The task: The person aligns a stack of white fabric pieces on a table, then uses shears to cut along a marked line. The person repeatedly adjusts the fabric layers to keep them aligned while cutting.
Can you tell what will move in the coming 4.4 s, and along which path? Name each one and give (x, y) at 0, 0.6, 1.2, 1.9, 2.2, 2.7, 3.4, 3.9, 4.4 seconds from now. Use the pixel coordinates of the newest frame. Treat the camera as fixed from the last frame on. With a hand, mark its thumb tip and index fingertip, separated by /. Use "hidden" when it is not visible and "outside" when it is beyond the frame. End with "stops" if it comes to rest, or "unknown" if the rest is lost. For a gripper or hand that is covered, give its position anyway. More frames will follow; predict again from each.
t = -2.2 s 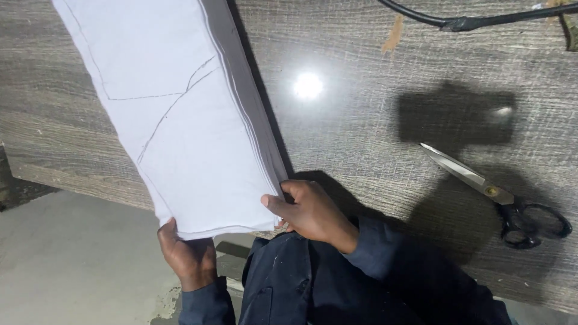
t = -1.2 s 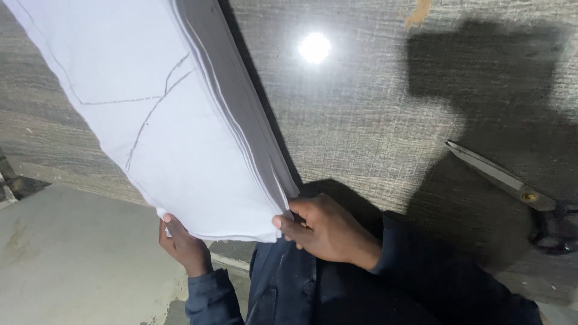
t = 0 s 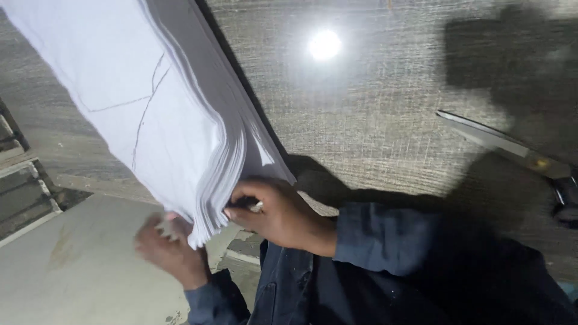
stack of white fabric pieces: (158, 110) (135, 135) (142, 135) (132, 145) (111, 161) (119, 134) (131, 112) (147, 108) (150, 100)
left hand: (173, 217)/(159, 212) (200, 206)/(188, 207) (184, 217)/(182, 206) (179, 220)/(182, 214) (214, 231)/(198, 231) (144, 262)/(160, 216) (169, 224)/(179, 216) (174, 218)/(187, 225) (179, 213)/(192, 205)
right hand: (225, 204)/(229, 200) (271, 201)/(273, 198) (272, 199)/(285, 202) (265, 190)/(273, 202) (171, 241)/(208, 189) (197, 245)/(206, 180) (249, 207)/(252, 168) (258, 208)/(268, 214) (263, 191)/(269, 165)

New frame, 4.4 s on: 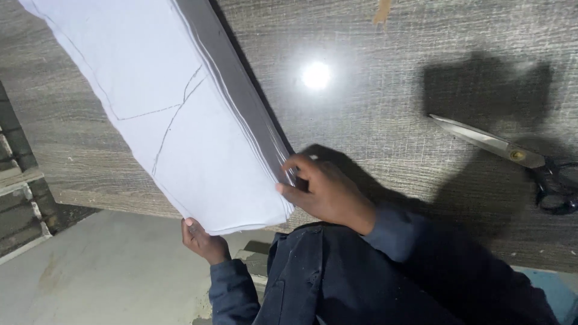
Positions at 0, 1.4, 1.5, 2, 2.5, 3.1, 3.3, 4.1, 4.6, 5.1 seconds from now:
stack of white fabric pieces: (172, 113) (152, 123) (155, 118) (163, 103) (164, 102) (179, 106) (168, 112) (173, 114) (175, 111) (176, 117)
left hand: (188, 224)/(200, 217) (178, 261)/(203, 215) (168, 256)/(192, 214) (183, 231)/(185, 209) (186, 226)/(191, 205) (197, 243)/(166, 223) (171, 229)/(173, 208) (174, 226)/(173, 202) (162, 230)/(161, 207) (187, 212)/(187, 196)
right hand: (279, 190)/(284, 168) (198, 235)/(184, 188) (203, 233)/(194, 185) (247, 201)/(243, 162) (235, 211)/(226, 164) (231, 197)/(222, 156) (235, 199)/(226, 155) (260, 184)/(270, 153) (255, 181)/(248, 161) (258, 175)/(253, 158)

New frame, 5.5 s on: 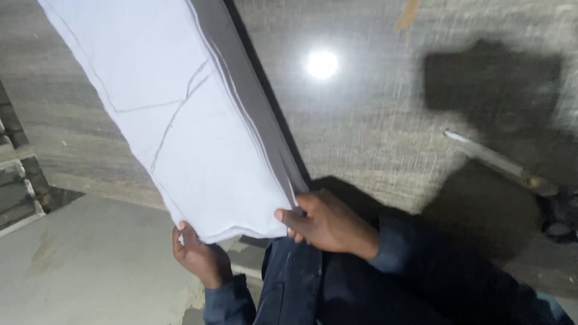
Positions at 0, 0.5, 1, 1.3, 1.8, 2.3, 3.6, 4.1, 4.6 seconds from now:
left hand: (182, 224)/(191, 219) (187, 223)/(194, 218) (191, 225)/(194, 220) (193, 223)/(182, 215) (195, 223)/(182, 215) (193, 227)/(181, 217) (190, 229)/(181, 219) (191, 225)/(178, 217) (202, 219)/(187, 216)
right hand: (277, 213)/(293, 232) (284, 211)/(301, 233) (302, 235)/(310, 237) (311, 186)/(301, 184) (293, 205)/(312, 206) (299, 201)/(322, 216) (322, 189)/(308, 183) (320, 195)/(307, 195) (317, 196)/(305, 197)

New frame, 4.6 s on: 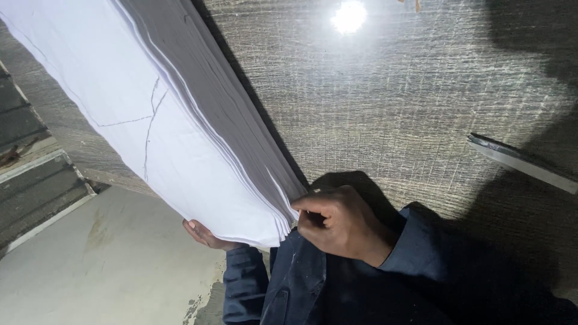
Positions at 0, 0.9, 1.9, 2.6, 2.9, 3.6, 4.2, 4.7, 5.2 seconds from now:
stack of white fabric pieces: (163, 117) (157, 118) (152, 151) (157, 131) (163, 129) (161, 115) (157, 119) (162, 125) (155, 164)
left hand: (212, 204)/(198, 202) (209, 217)/(189, 222) (181, 251)/(189, 225) (202, 230)/(196, 226) (182, 233)/(198, 224) (194, 230)/(202, 216) (193, 222)/(199, 205) (204, 219)/(199, 216) (178, 266)/(203, 225)
right hand: (299, 212)/(284, 213) (262, 246)/(288, 220) (259, 249)/(273, 255) (269, 227)/(304, 242) (276, 222)/(311, 238) (289, 218)/(291, 205) (279, 225)/(278, 193) (242, 254)/(272, 256) (222, 270)/(263, 286)

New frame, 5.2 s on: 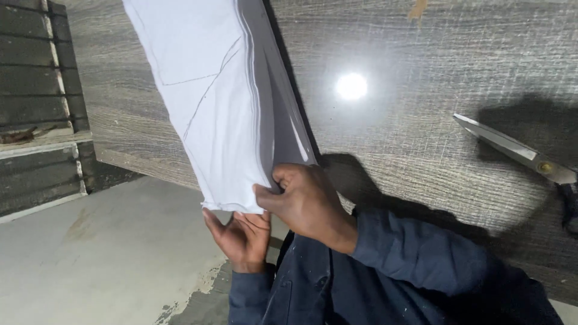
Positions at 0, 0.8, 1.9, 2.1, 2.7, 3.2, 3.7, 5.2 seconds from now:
stack of white fabric pieces: (221, 99) (222, 92) (225, 83) (224, 81) (224, 83) (223, 86) (221, 85) (216, 83)
left hand: (201, 207)/(228, 180) (199, 192)/(217, 197) (214, 184)/(220, 179) (216, 186)/(220, 180) (214, 188)/(217, 182) (211, 198)/(215, 191) (213, 191)/(218, 183) (204, 188)/(210, 188)
right hand: (254, 187)/(289, 199) (294, 175)/(312, 186) (318, 174)/(313, 156) (319, 169)/(314, 151) (316, 168)/(312, 142) (317, 168)/(309, 142) (309, 172)/(308, 156) (289, 177)/(327, 181)

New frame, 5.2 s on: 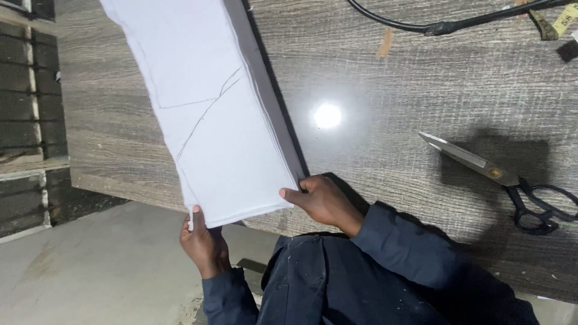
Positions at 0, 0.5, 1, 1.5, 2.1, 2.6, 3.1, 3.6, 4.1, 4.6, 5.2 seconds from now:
stack of white fabric pieces: (212, 108) (213, 109) (219, 111) (190, 107) (177, 115) (206, 86) (227, 78) (227, 80) (223, 85) (205, 90) (180, 97)
left hand: (196, 207)/(201, 207) (200, 198)/(208, 201) (199, 198)/(187, 194) (206, 166)/(182, 151) (196, 174)/(170, 157) (214, 160)/(188, 143) (223, 148)/(200, 133) (224, 148)/(202, 133) (221, 151)/(199, 137) (215, 163)/(191, 145) (204, 175)/(180, 157)
right hand: (280, 194)/(315, 197) (285, 190)/(318, 193) (308, 228)/(330, 225) (217, 193)/(217, 148) (251, 151)/(235, 129) (288, 117)/(274, 112) (301, 108)/(282, 95) (306, 109)/(288, 100) (295, 109)/(277, 104) (282, 136)/(265, 117) (255, 168)/(273, 172)

